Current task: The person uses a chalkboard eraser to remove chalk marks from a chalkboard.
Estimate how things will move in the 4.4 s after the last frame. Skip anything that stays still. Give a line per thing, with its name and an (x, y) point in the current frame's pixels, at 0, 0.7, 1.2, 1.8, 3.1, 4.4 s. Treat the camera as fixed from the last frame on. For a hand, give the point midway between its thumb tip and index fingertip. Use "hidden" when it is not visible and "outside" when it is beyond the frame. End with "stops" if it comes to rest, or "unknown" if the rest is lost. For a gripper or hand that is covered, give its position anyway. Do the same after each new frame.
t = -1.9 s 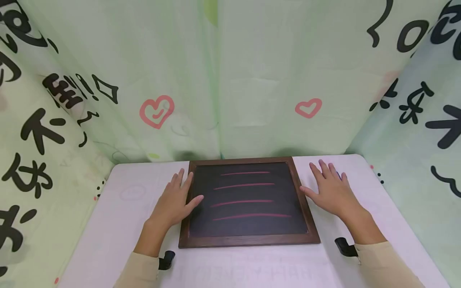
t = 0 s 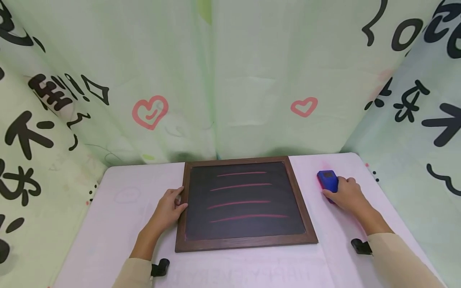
blue chalkboard eraser: (329, 182) (329, 182) (321, 174) (303, 168) (272, 168) (235, 169)
right hand: (336, 186) (335, 185) (327, 177) (310, 168) (279, 165) (244, 167)

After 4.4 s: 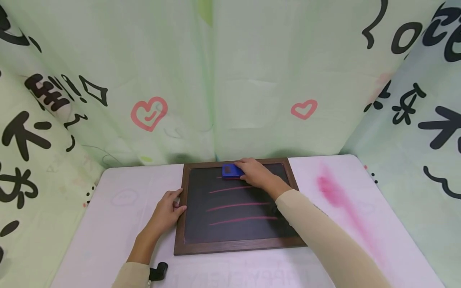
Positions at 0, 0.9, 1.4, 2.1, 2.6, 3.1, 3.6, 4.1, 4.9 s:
blue chalkboard eraser: (235, 171) (201, 174) (200, 174) (231, 171) (259, 170) (269, 170) (257, 171) (239, 171) (200, 177)
right hand: (243, 169) (211, 173) (211, 173) (240, 170) (267, 167) (277, 168) (265, 169) (247, 170) (209, 174)

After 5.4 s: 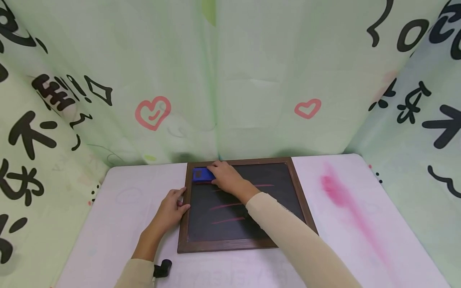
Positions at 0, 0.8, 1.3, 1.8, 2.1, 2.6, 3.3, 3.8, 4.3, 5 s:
blue chalkboard eraser: (205, 175) (249, 169) (271, 169) (271, 170) (272, 177) (270, 183) (251, 181) (226, 183) (205, 188) (210, 189)
right hand: (216, 174) (257, 168) (278, 167) (279, 169) (280, 177) (278, 184) (259, 182) (235, 183) (216, 187) (220, 187)

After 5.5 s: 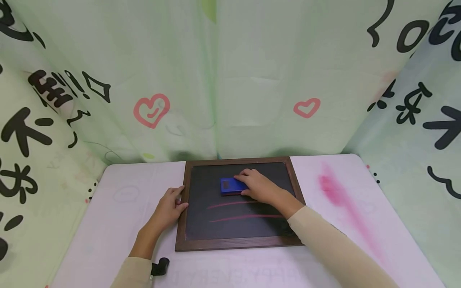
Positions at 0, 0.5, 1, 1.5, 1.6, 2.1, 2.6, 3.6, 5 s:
blue chalkboard eraser: (234, 186) (265, 185) (275, 185) (266, 185) (263, 185) (235, 184) (209, 188) (213, 192) (275, 191)
right hand: (243, 184) (273, 183) (282, 183) (274, 183) (270, 183) (243, 183) (219, 187) (223, 189) (283, 190)

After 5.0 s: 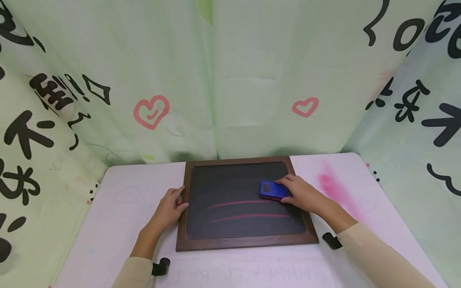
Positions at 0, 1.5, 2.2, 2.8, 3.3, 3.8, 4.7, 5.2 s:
blue chalkboard eraser: (274, 190) (248, 196) (212, 202) (202, 206) (215, 206) (245, 201) (277, 198) (273, 197)
right hand: (283, 190) (256, 196) (222, 201) (212, 204) (226, 202) (253, 199) (285, 197) (280, 196)

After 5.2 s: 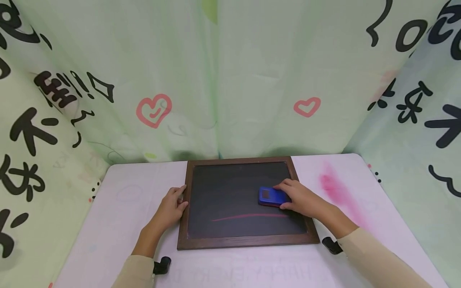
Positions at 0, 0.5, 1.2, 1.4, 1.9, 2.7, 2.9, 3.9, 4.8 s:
blue chalkboard eraser: (274, 197) (253, 195) (220, 196) (212, 198) (202, 203) (223, 203) (232, 203) (277, 199) (276, 208)
right hand: (281, 196) (261, 195) (229, 196) (221, 197) (212, 202) (233, 202) (241, 201) (285, 199) (285, 208)

